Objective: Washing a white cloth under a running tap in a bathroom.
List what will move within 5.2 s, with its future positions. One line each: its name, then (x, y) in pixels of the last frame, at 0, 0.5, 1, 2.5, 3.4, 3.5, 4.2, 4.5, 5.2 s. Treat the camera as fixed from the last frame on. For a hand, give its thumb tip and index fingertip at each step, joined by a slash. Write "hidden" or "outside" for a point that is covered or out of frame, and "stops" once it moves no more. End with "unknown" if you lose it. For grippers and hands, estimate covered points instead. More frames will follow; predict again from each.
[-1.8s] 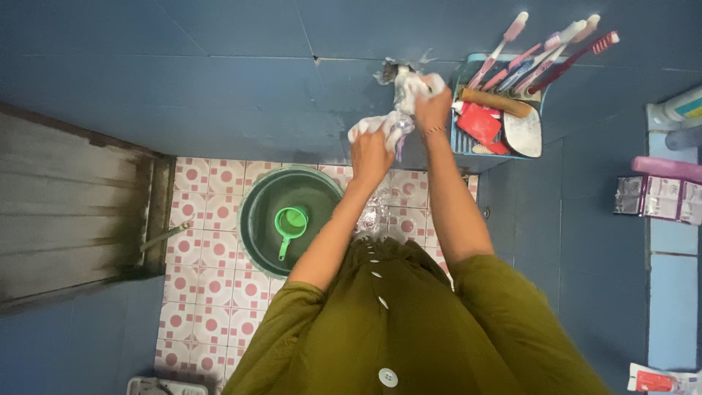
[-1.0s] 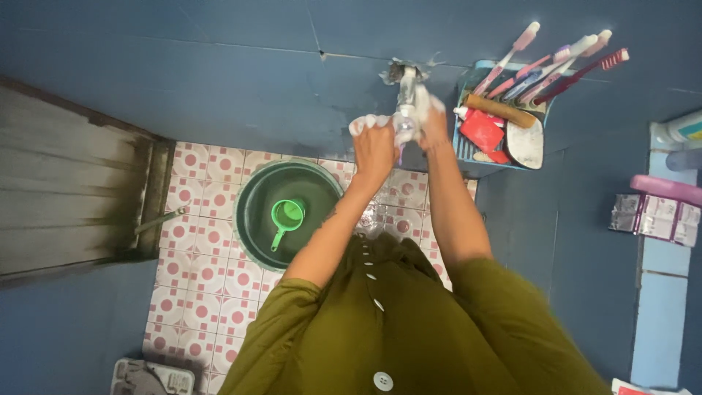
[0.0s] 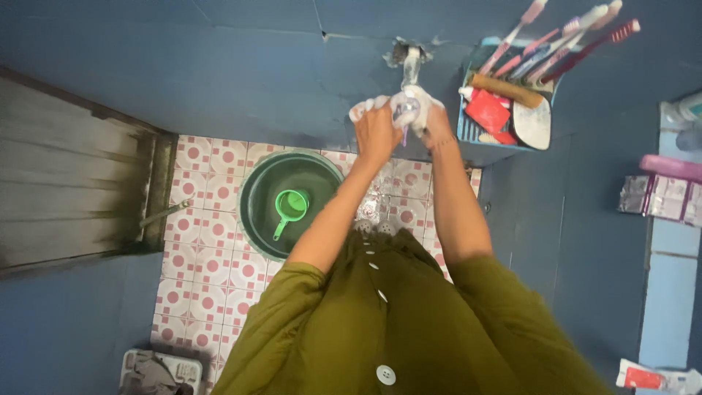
white soapy cloth: (420, 106) (418, 138) (408, 134) (408, 142) (418, 127) (408, 146) (403, 159) (402, 155) (411, 112)
left hand: (400, 120)/(397, 107) (400, 120)/(396, 113) (401, 119)/(396, 102) (376, 128)/(395, 124) (384, 146)/(394, 129) (381, 143)/(390, 128) (376, 148)/(383, 134) (375, 151)/(386, 134) (389, 146)/(397, 134)
right hand: (417, 92)/(409, 93) (405, 133)/(411, 125) (400, 135)/(411, 121) (398, 156)/(394, 133) (418, 116)/(420, 115) (415, 130)/(415, 128) (419, 131)/(405, 136) (424, 127)/(407, 138) (406, 112)/(403, 100)

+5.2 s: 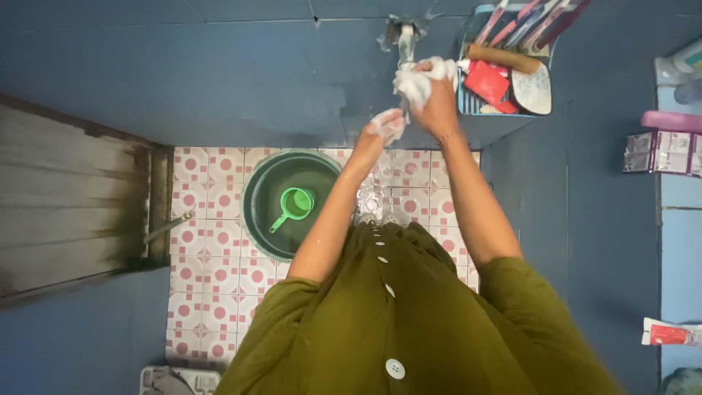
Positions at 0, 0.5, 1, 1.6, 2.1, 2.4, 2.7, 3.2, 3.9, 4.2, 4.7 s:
white soapy cloth: (415, 84) (408, 50) (414, 47) (409, 91) (430, 115) (427, 115) (418, 150) (404, 80) (427, 57) (413, 73) (406, 70)
left hand: (395, 123)/(401, 111) (395, 127)/(398, 112) (394, 126)/(399, 110) (393, 128)/(396, 115) (387, 128)/(394, 116) (398, 140)/(407, 130) (407, 146)/(406, 138) (408, 85)/(403, 75) (414, 67)/(414, 46) (409, 80)/(407, 61) (410, 76)/(409, 69)
right hand: (410, 85)/(406, 72) (405, 56)/(403, 39) (411, 53)/(410, 42) (420, 60)/(398, 65) (419, 109)/(421, 99) (413, 107)/(431, 101) (414, 139)/(419, 128) (429, 123)/(438, 126) (430, 127)/(437, 128) stops

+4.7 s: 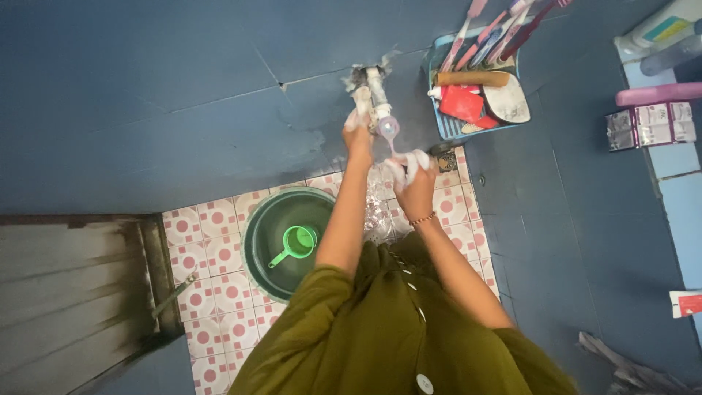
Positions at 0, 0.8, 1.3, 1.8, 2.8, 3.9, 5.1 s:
white soapy cloth: (362, 106) (379, 79) (390, 90) (384, 114) (377, 133) (389, 139) (388, 140)
left hand: (367, 111)/(365, 104) (373, 95)/(367, 77) (375, 95)/(377, 87) (373, 126)/(380, 107) (379, 142)/(384, 122) (384, 139)/(394, 131) (387, 136)/(398, 129)

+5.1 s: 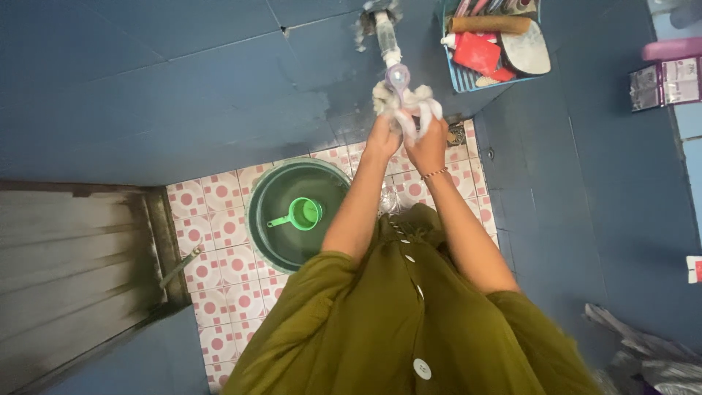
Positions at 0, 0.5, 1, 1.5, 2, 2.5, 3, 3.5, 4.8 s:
white soapy cloth: (392, 100) (392, 99) (381, 98) (381, 91) (380, 87) (381, 88) (379, 82) (362, 35) (401, 25)
left hand: (391, 95)/(403, 88) (396, 97)/(408, 88) (388, 93)/(391, 90) (386, 87)/(371, 74) (384, 89)/(366, 68) (382, 81)/(365, 57) (383, 81)/(366, 57) (369, 48)/(360, 42) (379, 71)/(371, 42)
right hand: (400, 113)/(408, 111) (401, 113)/(410, 111) (404, 110)/(411, 109) (402, 109)/(410, 107) (401, 113)/(409, 112) (403, 114)/(411, 114) (402, 111)/(409, 110) (402, 116)/(410, 115) (404, 37)/(405, 5)

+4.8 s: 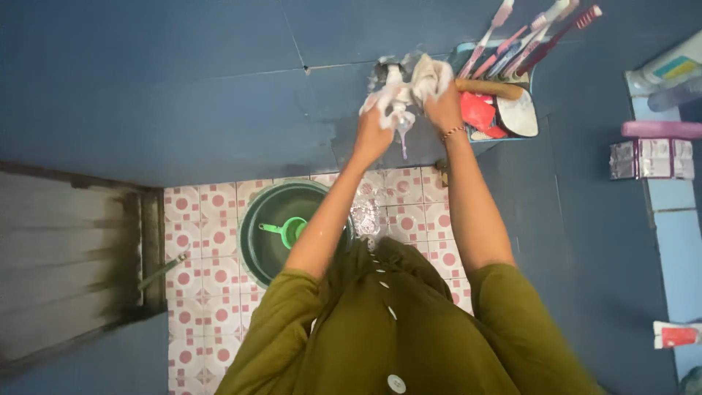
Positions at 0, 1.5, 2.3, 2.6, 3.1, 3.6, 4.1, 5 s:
white soapy cloth: (426, 79) (405, 87) (409, 109) (409, 117) (416, 125) (417, 127) (402, 151) (410, 142)
left hand: (402, 117)/(399, 91) (401, 121)/(397, 96) (404, 122)/(397, 100) (400, 124)/(396, 102) (400, 125)/(393, 104) (400, 128)/(393, 108) (401, 130)/(395, 110) (382, 135)/(377, 120)
right hand: (427, 89)/(432, 63) (403, 69)/(390, 76) (396, 98)/(393, 101) (401, 95)/(395, 101) (410, 124)/(408, 120) (421, 120)/(413, 114) (398, 133)/(391, 125) (413, 140)/(404, 126)

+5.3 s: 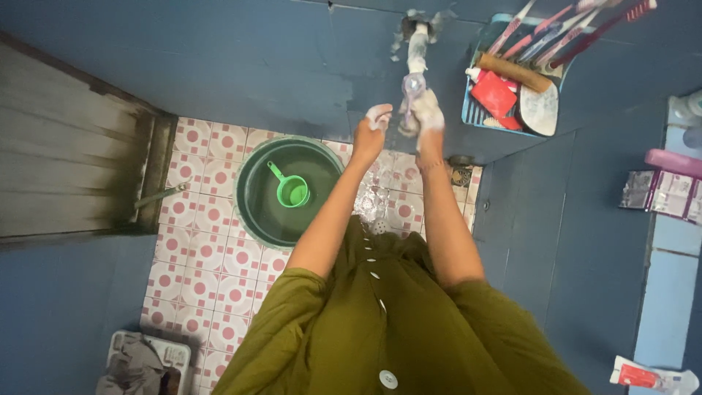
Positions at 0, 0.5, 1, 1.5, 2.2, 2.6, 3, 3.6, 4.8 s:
white soapy cloth: (421, 112) (385, 121) (401, 100) (401, 87) (411, 50) (417, 58) (420, 68) (418, 70) (446, 45)
left hand: (386, 116)/(389, 105) (386, 124)/(385, 114) (405, 96)/(406, 93) (396, 66)/(404, 66) (407, 58)/(409, 39) (416, 69)/(425, 54) (417, 81)/(424, 61) (418, 65)/(420, 53) (394, 78)/(404, 58)
right hand: (421, 103)/(418, 90) (387, 149)/(392, 122) (444, 163)/(442, 143) (443, 166)/(441, 152) (451, 167)/(446, 156) (442, 165)/(436, 155) (439, 166)/(432, 156) (437, 168)/(429, 158) (447, 52)/(450, 35)

